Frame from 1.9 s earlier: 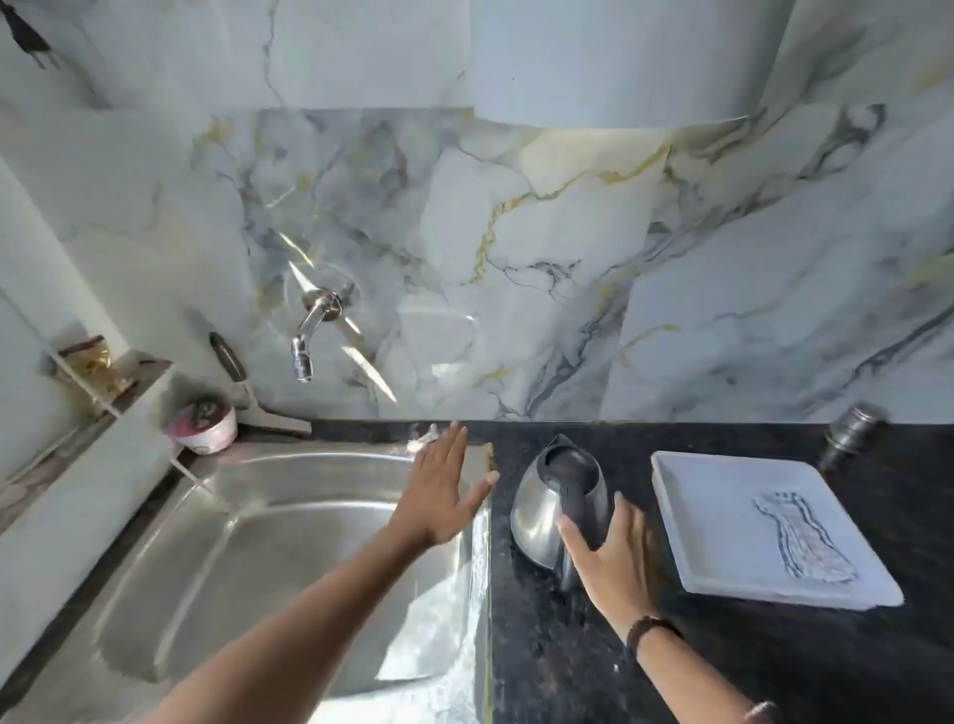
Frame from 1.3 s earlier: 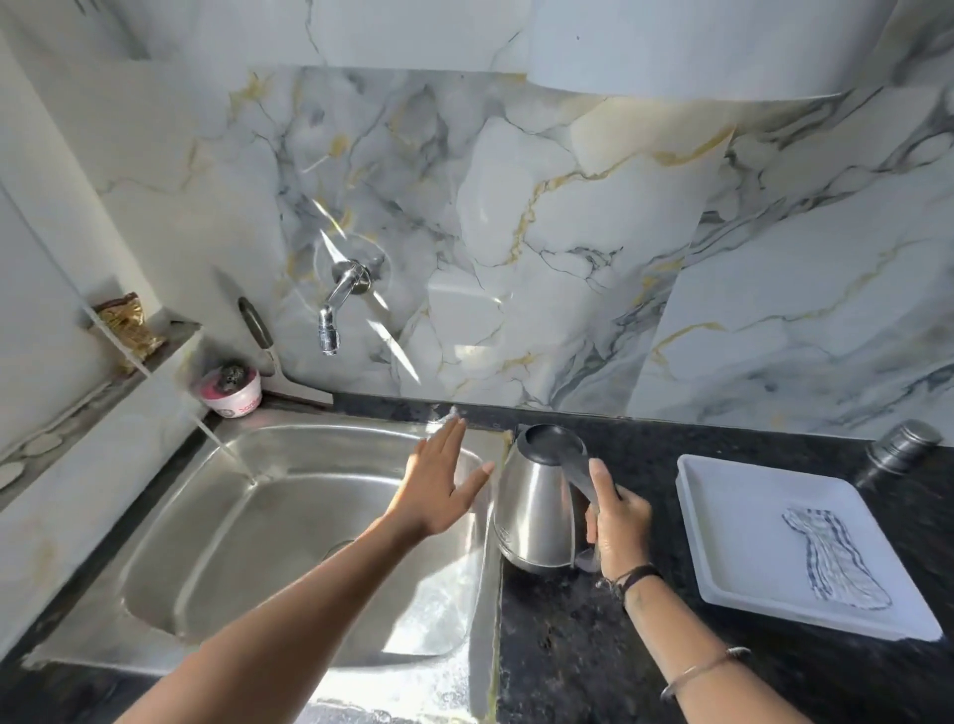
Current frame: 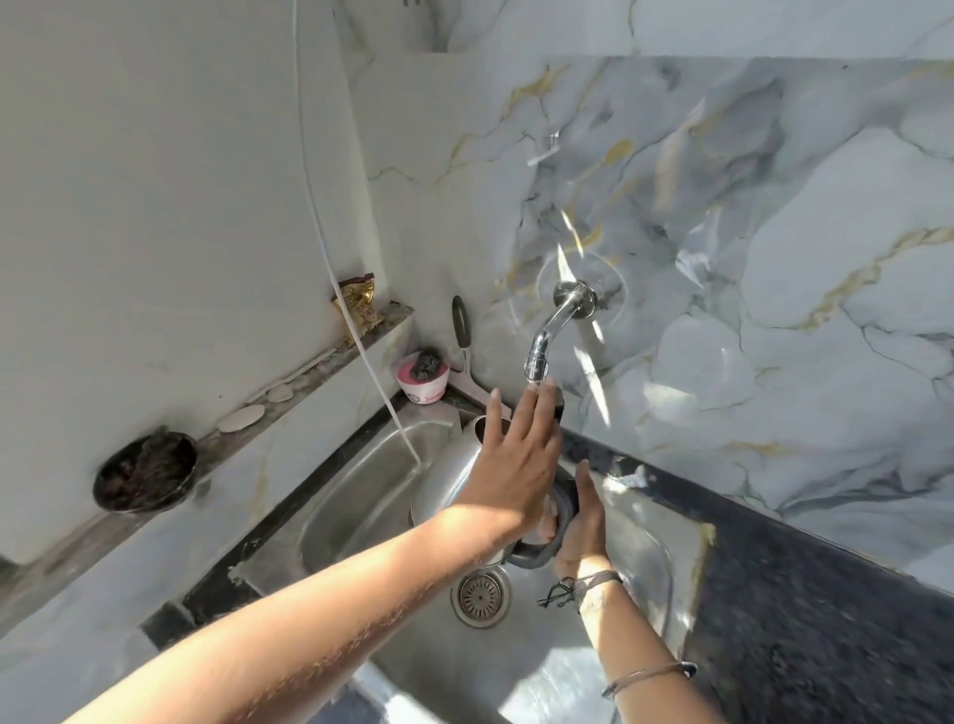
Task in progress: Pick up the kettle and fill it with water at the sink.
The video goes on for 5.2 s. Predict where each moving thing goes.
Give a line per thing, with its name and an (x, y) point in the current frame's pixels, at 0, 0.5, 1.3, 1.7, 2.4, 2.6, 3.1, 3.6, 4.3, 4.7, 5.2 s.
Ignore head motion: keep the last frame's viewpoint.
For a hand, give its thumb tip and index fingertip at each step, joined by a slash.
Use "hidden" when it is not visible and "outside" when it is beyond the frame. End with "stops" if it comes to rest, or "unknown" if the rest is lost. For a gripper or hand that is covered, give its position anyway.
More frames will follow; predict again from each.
steel kettle with black handle: (480, 490) (518, 478) (513, 450) (515, 453) (511, 449) (513, 451) (517, 453) stops
left hand: (528, 472)/(547, 431) (562, 386)/(559, 344) (549, 373)/(527, 360) (540, 335)/(524, 348) (418, 502)/(419, 457) (434, 487)/(431, 443) (459, 389)/(456, 357) (519, 391)/(528, 365) (546, 361)/(537, 352) (527, 367)/(523, 359) (529, 368)/(530, 361)
right hand: (573, 458)/(539, 461) (612, 446)/(575, 469) (594, 428)/(566, 453) (599, 426)/(575, 455) (597, 418)/(571, 451) (600, 422)/(571, 439) (604, 423)/(575, 450) (603, 426)/(575, 459) (604, 424)/(581, 463) stops

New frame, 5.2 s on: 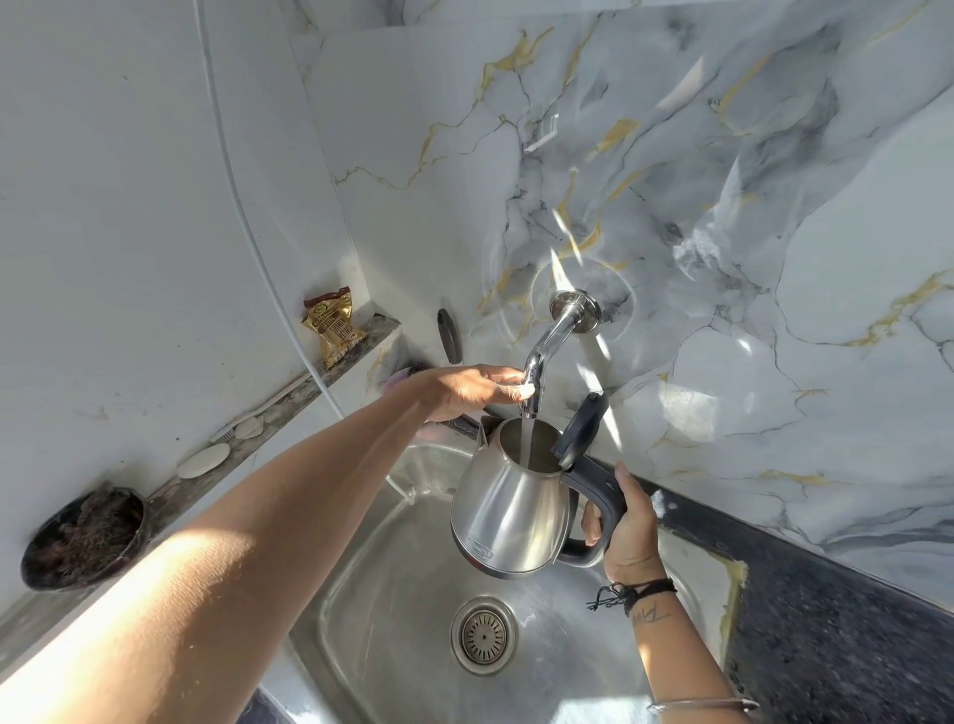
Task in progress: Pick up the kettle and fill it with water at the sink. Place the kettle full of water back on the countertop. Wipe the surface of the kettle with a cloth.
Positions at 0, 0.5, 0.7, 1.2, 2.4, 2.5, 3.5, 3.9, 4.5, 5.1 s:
steel kettle with black handle: (516, 499) (519, 502) (519, 502) (573, 545) outside outside outside outside stops
left hand: (522, 396)/(525, 384) (537, 397)/(525, 375) (553, 392)/(518, 381) (684, 535)/(705, 452) outside outside outside outside outside outside
right hand: (611, 463)/(595, 511) (617, 465)/(597, 524) (618, 466)/(596, 523) (695, 508)/(661, 546) outside outside outside outside outside outside

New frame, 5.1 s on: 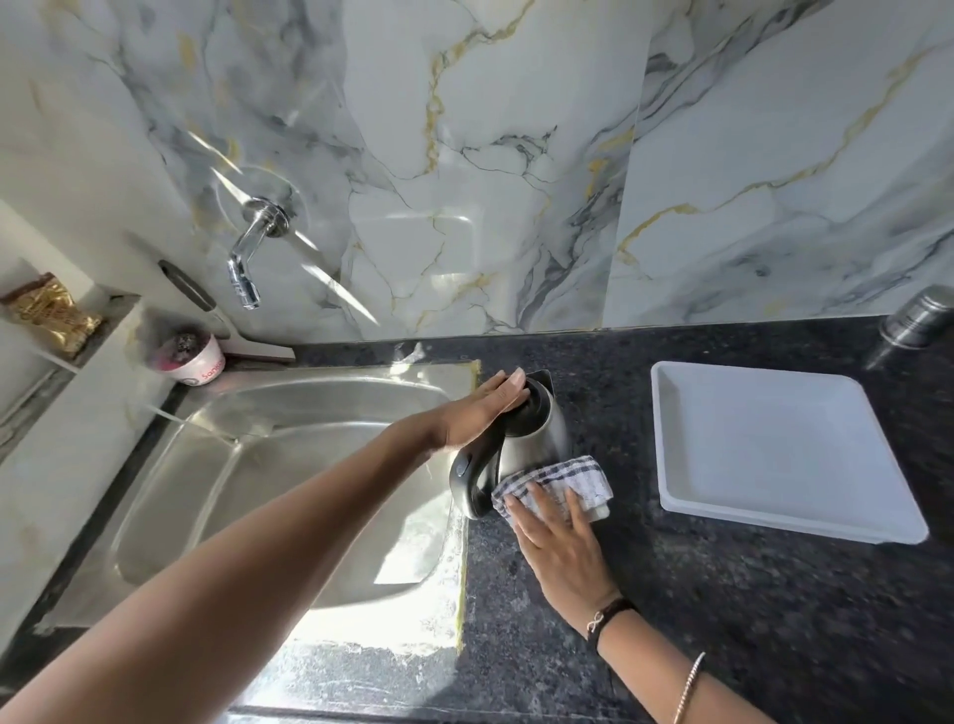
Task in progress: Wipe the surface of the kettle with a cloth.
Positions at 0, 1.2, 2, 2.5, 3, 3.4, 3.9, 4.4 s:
steel kettle with black handle: (516, 443) (516, 443) (516, 443) (516, 443) (526, 453) (544, 476) (530, 449) (529, 448)
blue and white checked cloth: (555, 490) (595, 481) (538, 464) (564, 454) (612, 458) (681, 440) (674, 488) (571, 447)
left hand: (522, 371)/(524, 381) (531, 406)/(533, 383) (533, 403)/(536, 381) (538, 403)/(536, 379) (584, 413)/(528, 396) (563, 513)/(602, 439) (583, 397)/(534, 400) (518, 439)/(538, 395)
right hand: (552, 557)/(520, 531) (616, 487)/(614, 441) (530, 458)/(566, 438) (572, 426)/(565, 424) (640, 432)/(620, 445) (708, 398)/(693, 421) (709, 456)/(685, 477) (570, 475)/(581, 448)

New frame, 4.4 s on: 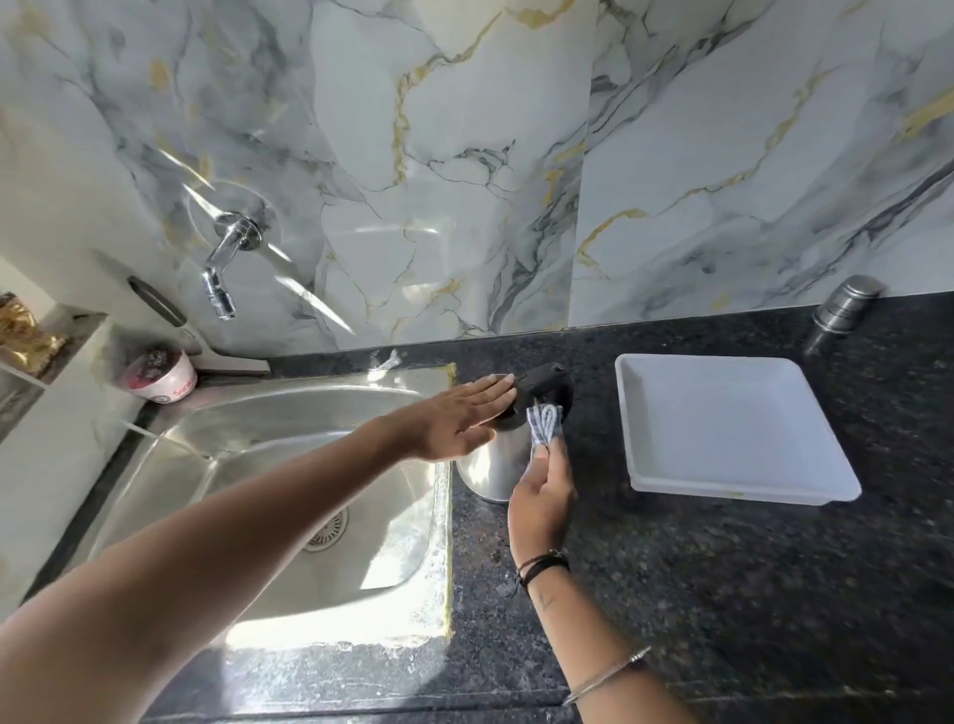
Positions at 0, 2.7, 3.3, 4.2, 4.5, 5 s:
steel kettle with black handle: (505, 439) (494, 439) (506, 434) (529, 428) stops
blue and white checked cloth: (544, 430) (545, 452) (551, 494) (542, 457) (540, 465) (503, 459)
left hand: (495, 427)/(512, 386) (503, 409)/(513, 386) (476, 423)/(524, 383) (514, 391)/(534, 370) (518, 387)/(533, 362) (535, 380)/(525, 364)
right hand: (545, 457)/(553, 433) (559, 455)/(559, 425) (573, 497)/(557, 486) (539, 491)/(559, 449) (523, 509)/(540, 465) (502, 496)/(483, 465)

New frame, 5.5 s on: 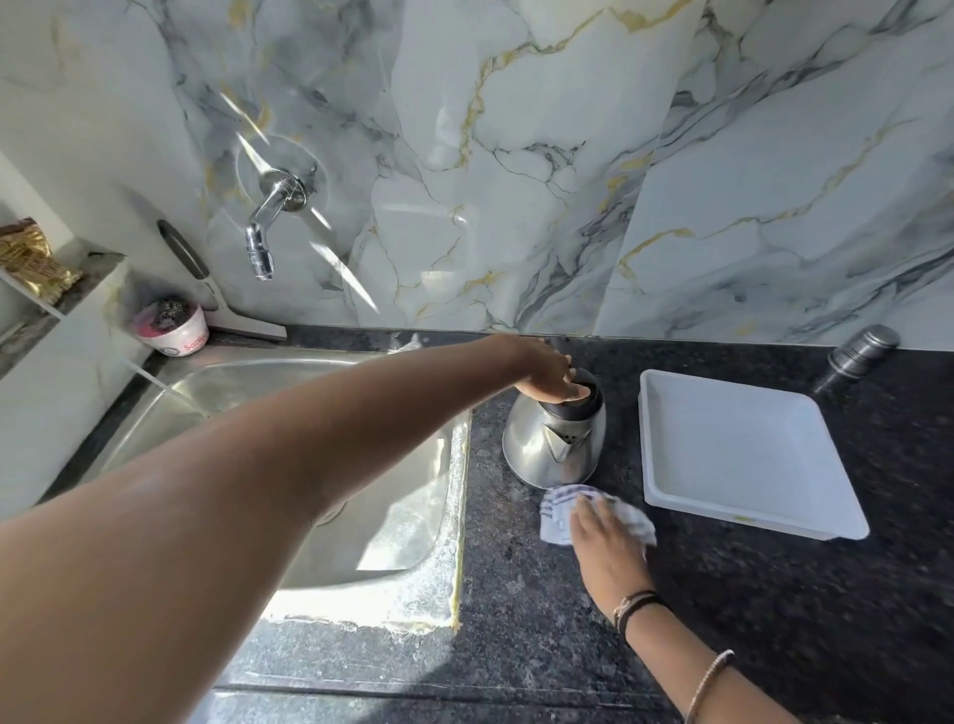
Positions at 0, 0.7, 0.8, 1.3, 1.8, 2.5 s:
blue and white checked cloth: (595, 515) (560, 449) (562, 448) (711, 439) (768, 424) (757, 466)
left hand: (584, 392)/(569, 369) (608, 378)/(570, 365) (606, 378)/(570, 362) (585, 399)/(576, 363) (575, 374)/(562, 360) (603, 419)/(561, 356)
right hand: (599, 537)/(579, 511) (604, 467)/(553, 439) (602, 459)/(551, 434) (729, 441)/(700, 415) (790, 468)/(773, 436) (726, 484)/(740, 460)

